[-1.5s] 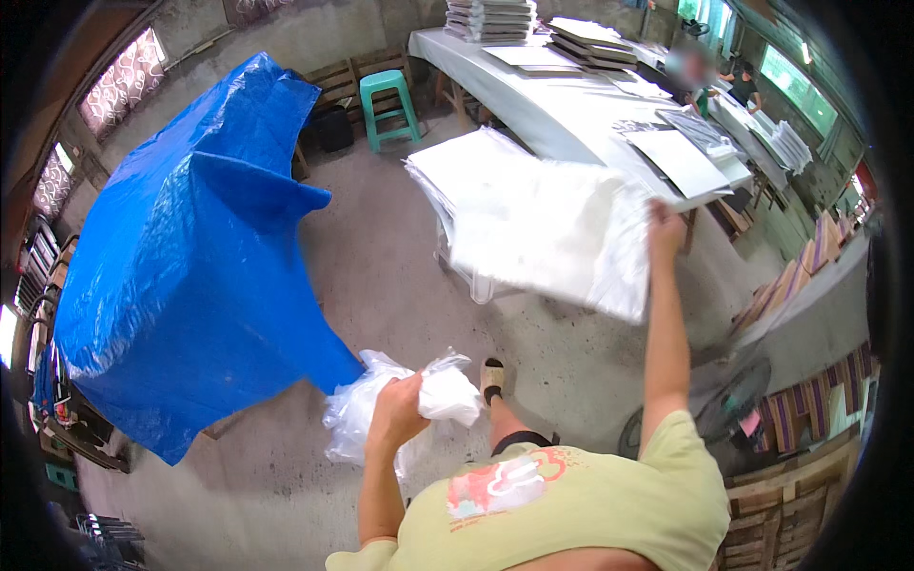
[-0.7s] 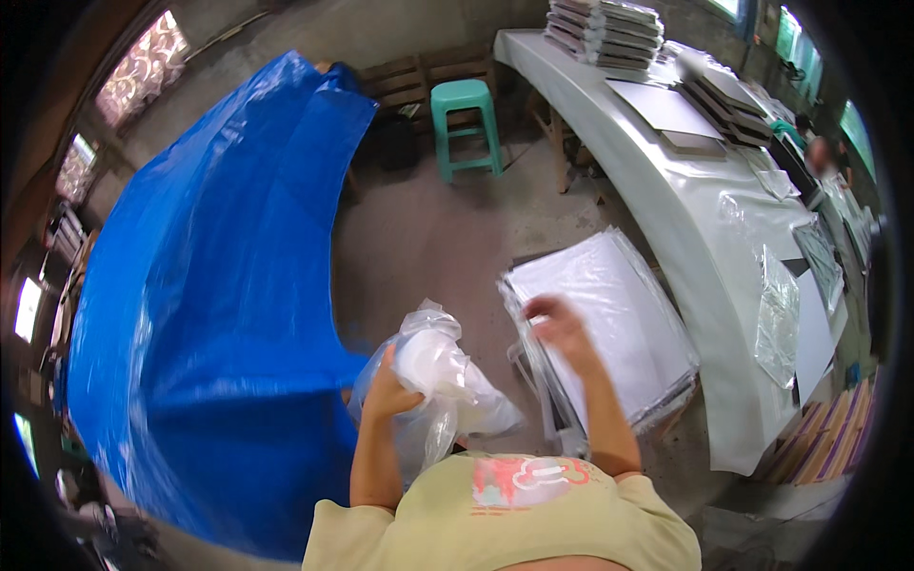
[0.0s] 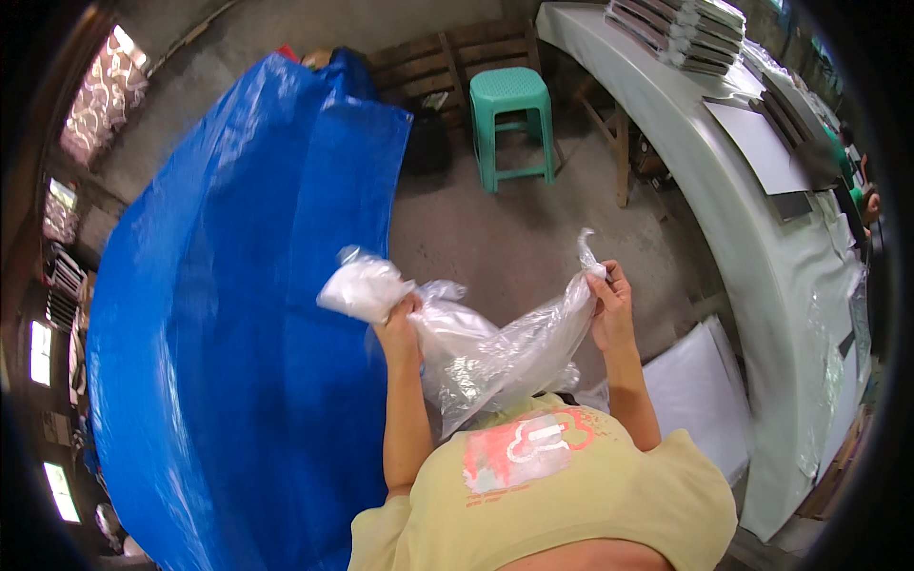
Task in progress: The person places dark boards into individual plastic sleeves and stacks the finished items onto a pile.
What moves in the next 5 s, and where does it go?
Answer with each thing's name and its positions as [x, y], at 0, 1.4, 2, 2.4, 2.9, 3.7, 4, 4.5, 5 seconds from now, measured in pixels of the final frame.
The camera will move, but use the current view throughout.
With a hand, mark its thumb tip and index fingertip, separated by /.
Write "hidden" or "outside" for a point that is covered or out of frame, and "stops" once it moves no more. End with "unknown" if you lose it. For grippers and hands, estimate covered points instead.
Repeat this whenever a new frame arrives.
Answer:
bundle of clear plastic sleeves: [421, 317] hidden [820, 291] stops
clear plastic sleeve: [536, 343] [704, 236] [776, 227] [768, 173] [728, 126] [715, 125] [717, 131] stops
right hand: [591, 275]/[592, 268] [707, 274]/[712, 273] [795, 252]/[792, 258] [790, 188]/[787, 192] [751, 138]/[757, 148] [738, 132]/[751, 139] [743, 137]/[757, 145] [743, 141]/[738, 144] [747, 138]/[752, 144]

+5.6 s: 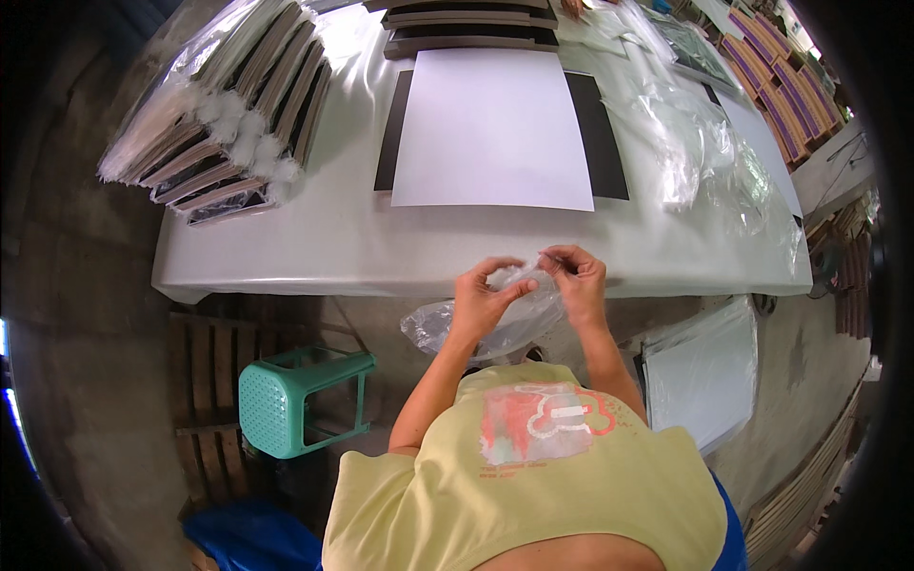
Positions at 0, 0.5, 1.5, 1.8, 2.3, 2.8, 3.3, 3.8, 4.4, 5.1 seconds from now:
clear plastic sleeve: [507, 314] [516, 295] [526, 320] [517, 310] [488, 281] [483, 277] [534, 301] [553, 296] [502, 348] [502, 333]
left hand: [524, 274]/[511, 258] [495, 256]/[479, 252] [520, 276]/[520, 286] [495, 264]/[498, 264] [297, 278]/[309, 286] [300, 296]/[303, 296] [541, 266]/[513, 221] [530, 262]/[525, 273] [339, 279]/[365, 272] [321, 385]/[330, 317]
right hand: [542, 257]/[546, 254] [539, 255]/[547, 231] [549, 260]/[552, 262] [534, 324]/[528, 297] [620, 228]/[617, 224] [614, 202]/[613, 209] [558, 248]/[541, 224] [560, 236]/[557, 242] [622, 374]/[603, 361] [642, 335]/[603, 325]

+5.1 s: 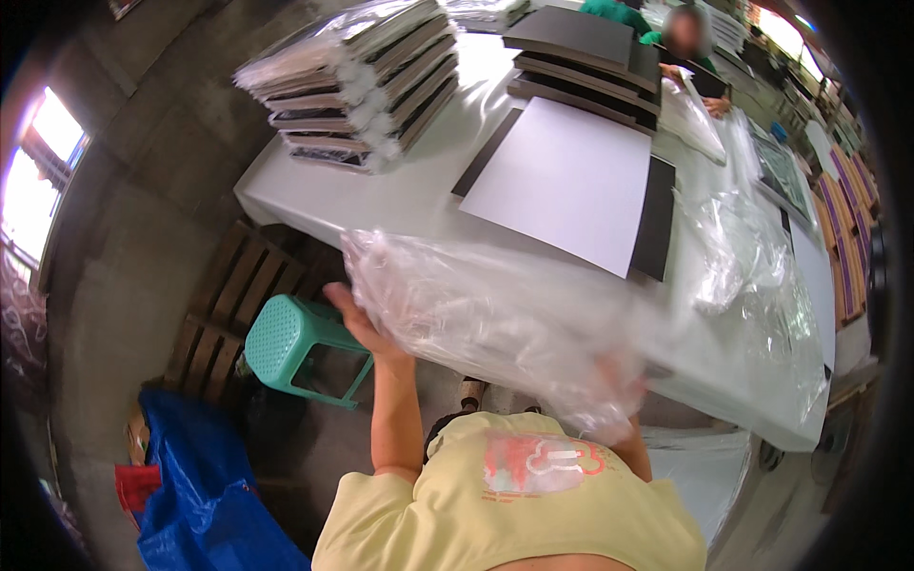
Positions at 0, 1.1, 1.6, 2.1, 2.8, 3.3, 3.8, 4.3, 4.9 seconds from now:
clear plastic sleeve: [493, 325] [519, 286] [541, 245] [541, 239] [506, 328] [506, 314] [519, 280] [594, 72] [576, 137]
board with black and white faces: [566, 180] [566, 180] [570, 174] [571, 172] [546, 234] [544, 236] [542, 231] [594, 97] [562, 214]
left hand: [334, 294]/[369, 248] [431, 262]/[438, 249] [469, 216]/[469, 198] [464, 204]/[467, 190] [424, 297]/[423, 285] [431, 258]/[432, 247] [430, 191]/[437, 181] [478, 116]/[466, 113] [482, 72]/[497, 82]
right hand: [621, 395]/[591, 374] [610, 311]/[626, 297] [626, 281]/[641, 280] [639, 281]/[647, 269] [595, 379]/[602, 372] [603, 358]/[609, 352] [638, 297]/[644, 285] [689, 199]/[697, 196] [662, 224]/[683, 204]

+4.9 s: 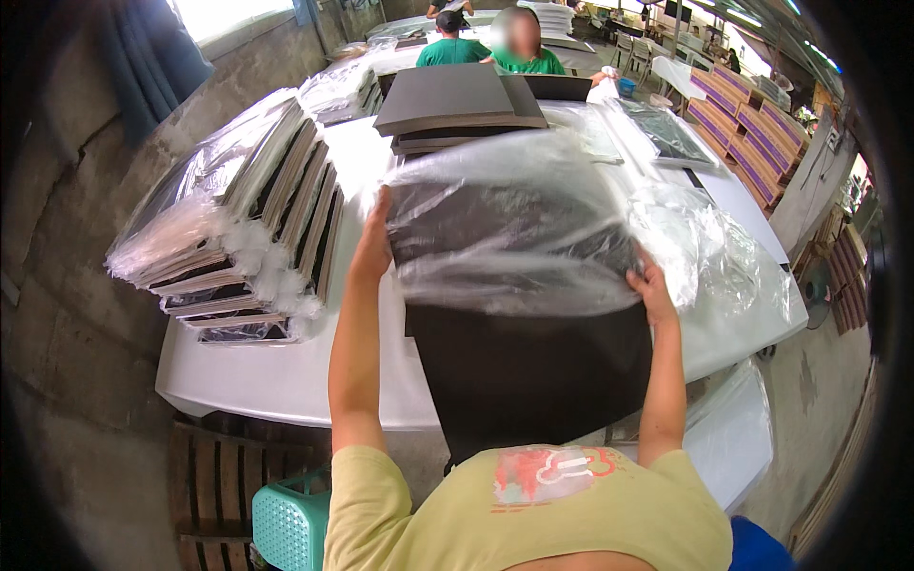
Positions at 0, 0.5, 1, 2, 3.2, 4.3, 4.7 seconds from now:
bundle of clear plastic sleeves: [671, 240] [671, 240] [671, 240] [671, 240] [671, 240] [671, 240] [695, 221]
clear plastic sleeve: [514, 228] [514, 269] [523, 293] [619, 345] [706, 449] [730, 433] [730, 433]
board with black and white faces: [521, 307] [521, 329] [525, 345] [621, 348] [707, 451] [730, 436] [730, 436]
left hand: [385, 191]/[397, 192] [447, 258]/[407, 231] [424, 347]/[413, 323] [455, 422]/[461, 415] [668, 311]/[669, 285] [666, 309]/[648, 287] [657, 286]/[652, 274]
right hand: [626, 274]/[633, 242] [610, 323]/[625, 278] [635, 335]/[642, 332] [662, 510]/[676, 500] [695, 531]/[706, 529] [697, 309]/[706, 299] [720, 237]/[727, 224]

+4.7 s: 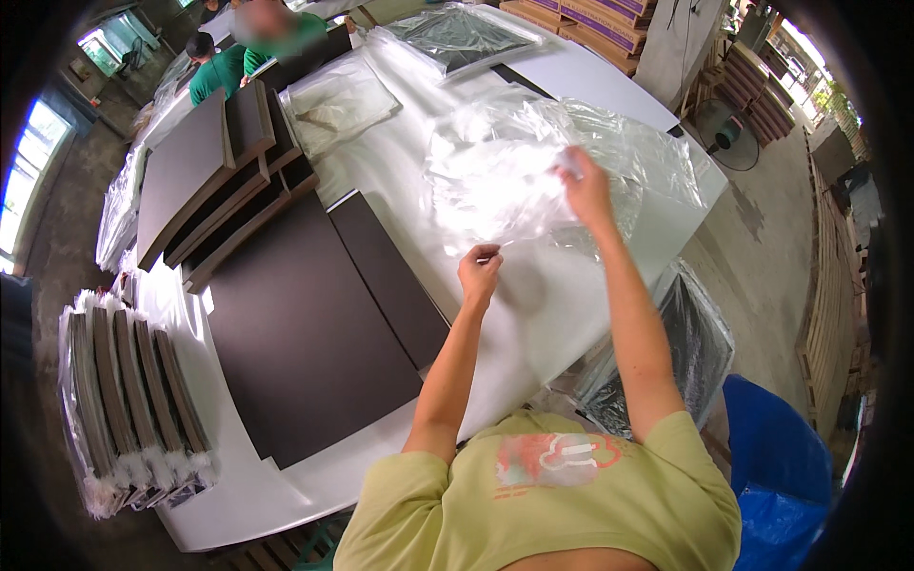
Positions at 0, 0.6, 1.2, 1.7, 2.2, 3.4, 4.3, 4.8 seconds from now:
bundle of clear plastic sleeves: [503, 183] [539, 174] [529, 224] stops
clear plastic sleeve: [483, 236] [517, 262] [482, 276] [456, 487] [413, 541] [372, 534] [374, 532] [395, 529]
left hand: [500, 260]/[490, 244] [485, 214]/[504, 191] [404, 300]/[385, 294] [464, 490]/[438, 450] outside [351, 534]/[357, 525] [378, 528]/[365, 511] [385, 556]/[386, 524]
right hand: [563, 171]/[570, 147] [596, 210]/[593, 189] [507, 322]/[550, 190] [459, 439]/[431, 436] [476, 425]/[454, 412] [372, 524]/[375, 486] [356, 514]/[365, 505] [390, 454]/[390, 467]

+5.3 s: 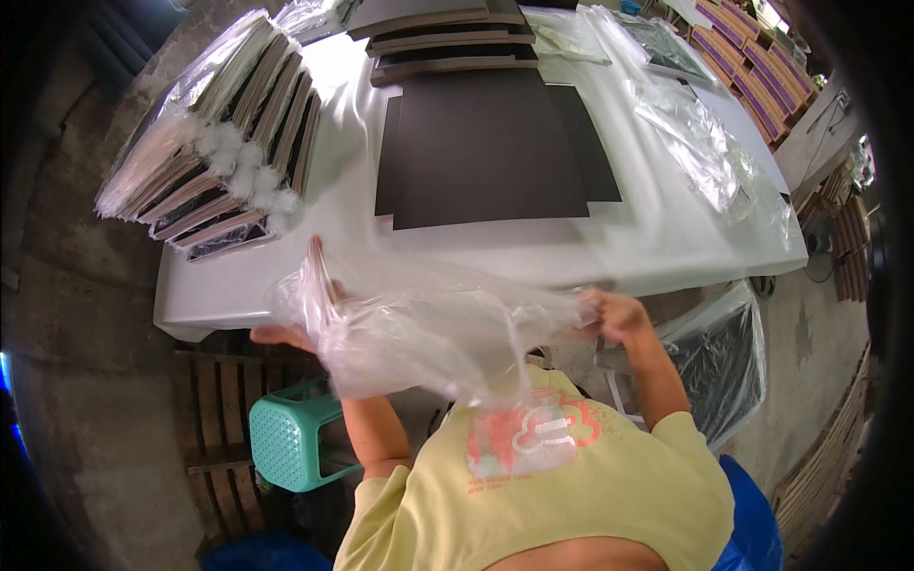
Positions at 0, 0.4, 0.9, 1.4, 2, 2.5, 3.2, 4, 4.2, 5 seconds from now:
clear plastic sleeve: [436, 331] [464, 340] [472, 331] [448, 293] [468, 319] [482, 267] [497, 264] [501, 299] [500, 269] [499, 54]
board with black and white faces: [483, 147] [483, 147] [483, 147] [483, 147] [483, 147] [483, 147] [485, 167] [497, 203] [496, 191] [495, 66]
left hand: [334, 305]/[354, 277] [426, 344]/[454, 315] [274, 355]/[318, 262] [274, 327]/[295, 266] [323, 321]/[333, 303] [385, 266]/[370, 251] [386, 269]/[388, 259] [391, 307]/[389, 293] [393, 276]/[393, 270] [349, 103]/[342, 111]
right hand: [620, 262]/[591, 263] [650, 255]/[624, 246] [671, 250]/[654, 232] [607, 276]/[585, 261] [604, 307]/[590, 280] [586, 238]/[592, 217] [609, 247]/[607, 225] [612, 293]/[612, 285] [594, 259]/[599, 255] [647, 124]/[655, 119]

